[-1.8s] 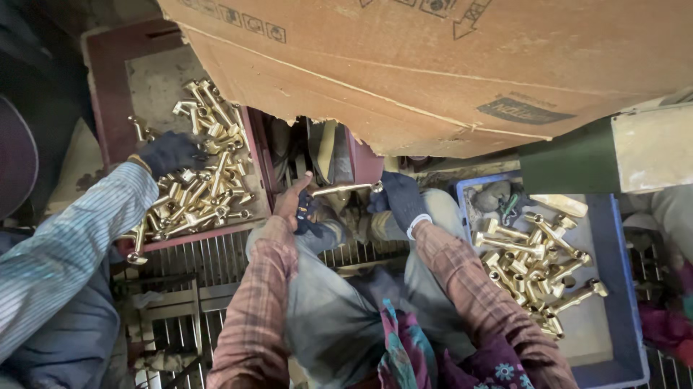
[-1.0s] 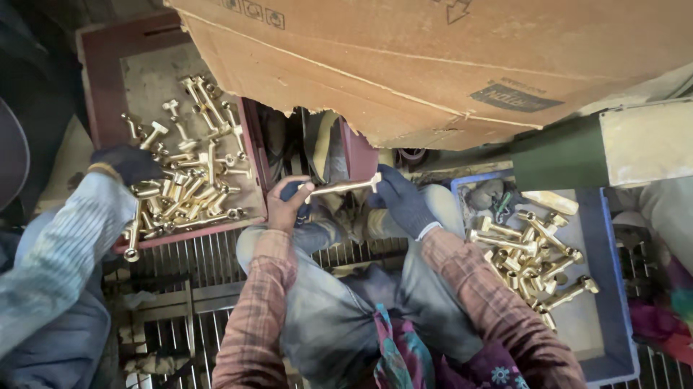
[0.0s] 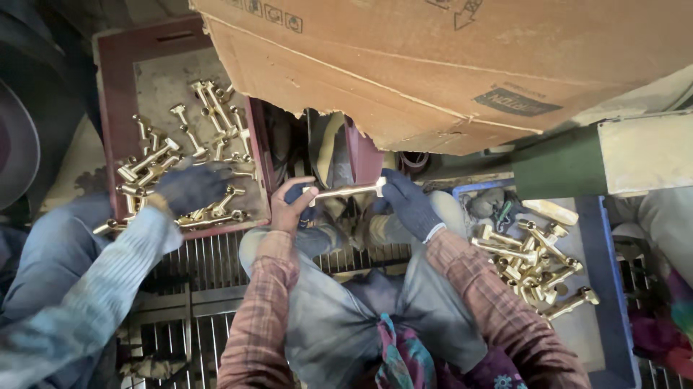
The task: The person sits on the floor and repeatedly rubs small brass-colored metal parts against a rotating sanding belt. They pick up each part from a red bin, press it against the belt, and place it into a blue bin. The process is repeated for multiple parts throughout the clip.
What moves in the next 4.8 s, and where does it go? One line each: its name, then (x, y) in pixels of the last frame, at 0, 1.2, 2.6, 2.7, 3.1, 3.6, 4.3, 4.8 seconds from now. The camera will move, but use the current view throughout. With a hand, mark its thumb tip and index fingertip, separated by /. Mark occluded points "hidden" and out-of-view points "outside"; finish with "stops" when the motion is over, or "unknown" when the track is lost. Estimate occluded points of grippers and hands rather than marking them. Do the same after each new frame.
brass T-shaped pipe fitting: hidden hidden hidden hidden hidden (469, 242) (395, 202) (389, 188)
left hand: (316, 191)/(311, 181) (314, 182)/(317, 177) (316, 259)/(292, 243) (323, 264)/(304, 250) (325, 251)/(313, 246) (357, 232)/(358, 222) (339, 193)/(345, 192) (338, 183)/(349, 187)
right hand: (385, 188)/(377, 177) (388, 185)/(380, 179) (562, 296)/(560, 290) (534, 307)/(541, 297) (522, 270)/(542, 268) (502, 249)/(503, 230) (423, 205)/(424, 187) (413, 190)/(417, 176)

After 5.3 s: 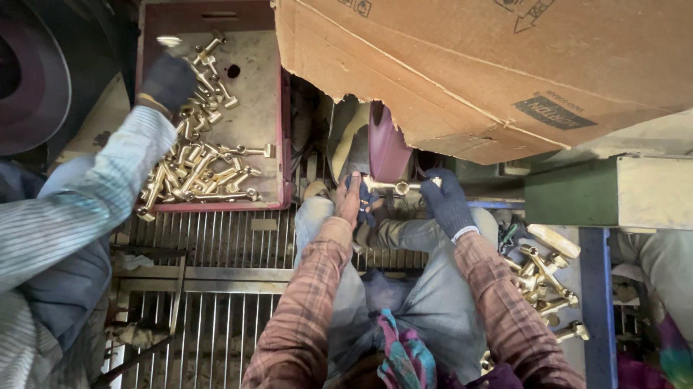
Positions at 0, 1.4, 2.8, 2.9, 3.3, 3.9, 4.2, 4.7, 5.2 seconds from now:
brass T-shaped pipe fitting: (402, 187) (412, 204) (393, 209) (385, 209) (370, 187) (366, 183) stops
left hand: (356, 172)/(364, 177) (358, 195)/(361, 196) (354, 217)/(346, 197) (348, 211)/(340, 192) (332, 173)/(329, 167) (328, 162)/(329, 165) (327, 160)/(329, 168) (328, 169)/(333, 168) (329, 164)/(327, 172)
right hand: (425, 185)/(428, 175) (438, 210)/(441, 196) (434, 218)/(432, 206) (426, 216)/(424, 197) (404, 194)/(410, 172) (399, 185)/(399, 173) (400, 183)/(399, 175) (402, 179)/(395, 175) (406, 170)/(395, 178)

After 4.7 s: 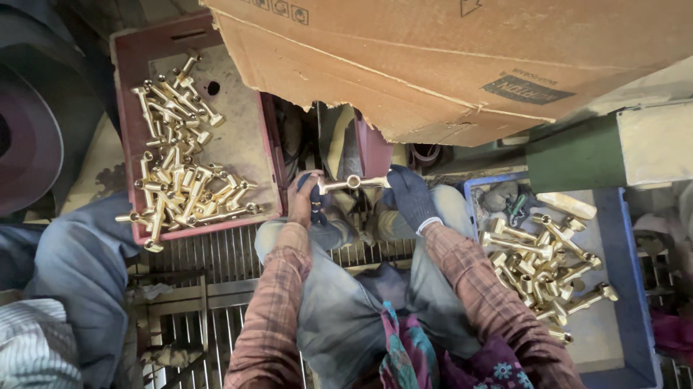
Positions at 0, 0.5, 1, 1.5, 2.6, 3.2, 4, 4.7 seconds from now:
brass T-shaped pipe fitting: (354, 183) (352, 179) (344, 188) (356, 187) (389, 202) (389, 181) (386, 178) (400, 194)
left hand: (315, 175)/(320, 173) (316, 169)/(316, 177) (307, 183)/(312, 188) (317, 183)/(316, 175) (329, 190)/(333, 189) (345, 171)/(351, 175) (346, 168)/(354, 173) (349, 191)/(356, 193)
right hand: (390, 174)/(384, 170) (392, 164)/(384, 174) (386, 180)/(380, 186) (396, 185)/(387, 172) (419, 202)/(418, 194) (415, 180)/(419, 167) (410, 164)/(409, 170) (429, 190)/(427, 183)

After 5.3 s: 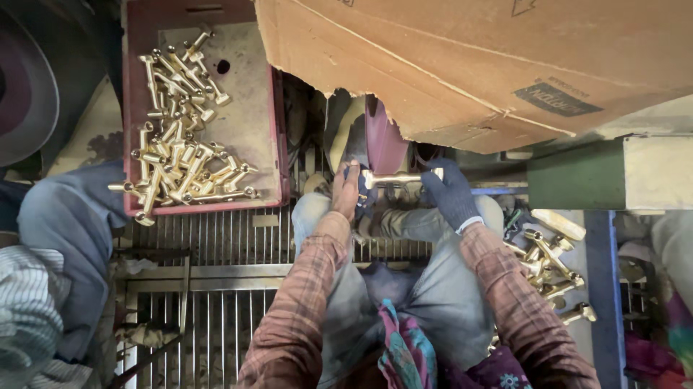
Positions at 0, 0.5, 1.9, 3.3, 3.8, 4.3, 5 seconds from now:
brass T-shaped pipe fitting: (402, 178) (399, 182) (358, 181) (358, 190) (364, 182) (360, 176) (413, 261)
left hand: (354, 162)/(359, 169) (355, 166)/(366, 179) (317, 160)/(323, 171) (323, 178)/(322, 185) (327, 176)/(324, 167) (322, 167)/(329, 167) (317, 260)/(293, 250)
right hand: (425, 176)/(429, 165) (421, 167)/(421, 180) (396, 180)/(395, 168) (401, 178)/(391, 186) (407, 185)/(398, 170) (401, 164)/(396, 181) (403, 288)/(392, 260)

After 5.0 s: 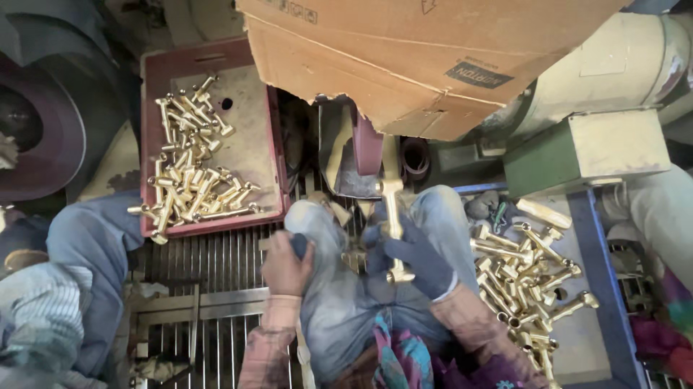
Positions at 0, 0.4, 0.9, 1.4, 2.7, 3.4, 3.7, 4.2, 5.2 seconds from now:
brass T-shaped pipe fitting: (394, 228) (385, 225) (393, 184) (387, 175) (395, 175) (388, 178) (373, 190) (356, 176) (351, 182)
left hand: (315, 243)/(294, 236) (321, 207)/(318, 198) (350, 175)/(354, 176) (347, 168)/(353, 174) (348, 172)/(351, 175) (350, 171)/(359, 181) (342, 203)/(337, 191) (323, 173)/(320, 168) (316, 183)/(314, 179)
right hand: (386, 250)/(377, 230) (400, 242)/(399, 221) (413, 189)/(421, 173) (404, 171)/(412, 160) (414, 176)/(421, 160) (402, 164)/(406, 178) (412, 189)/(404, 185) (387, 174)/(384, 162) (388, 176)/(382, 168)

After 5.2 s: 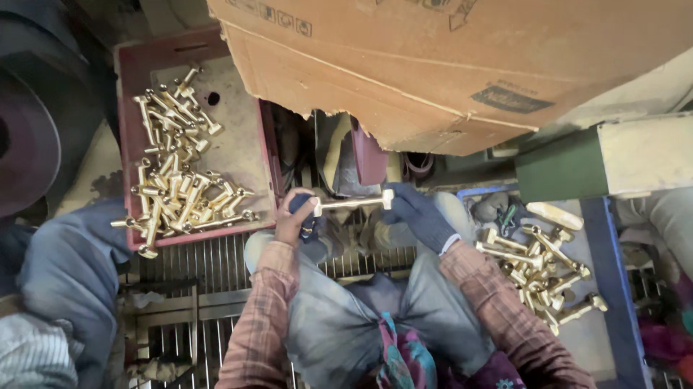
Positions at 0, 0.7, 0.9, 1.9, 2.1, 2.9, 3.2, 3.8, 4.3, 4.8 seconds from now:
brass T-shaped pipe fitting: (352, 203) (354, 195) (356, 200) (394, 189) (395, 189) (404, 204) (394, 193) (387, 192) (371, 208) (349, 195)
left hand: (313, 202)/(310, 197) (319, 192)/(323, 185) (322, 199)/(324, 199) (347, 181)/(353, 186) (348, 180)/(348, 181) (346, 196)/(352, 199) (341, 182)/(347, 189) (344, 183)/(358, 193) (333, 210)/(326, 199) (319, 190)/(316, 187)
right hand: (394, 200)/(387, 189) (388, 180)/(383, 188) (389, 185)/(390, 193) (414, 183)/(415, 177) (414, 178)/(412, 181) (427, 204)/(428, 192) (417, 195)/(422, 178) (409, 176)/(407, 180) (411, 209)/(403, 192) (385, 188)/(380, 179)

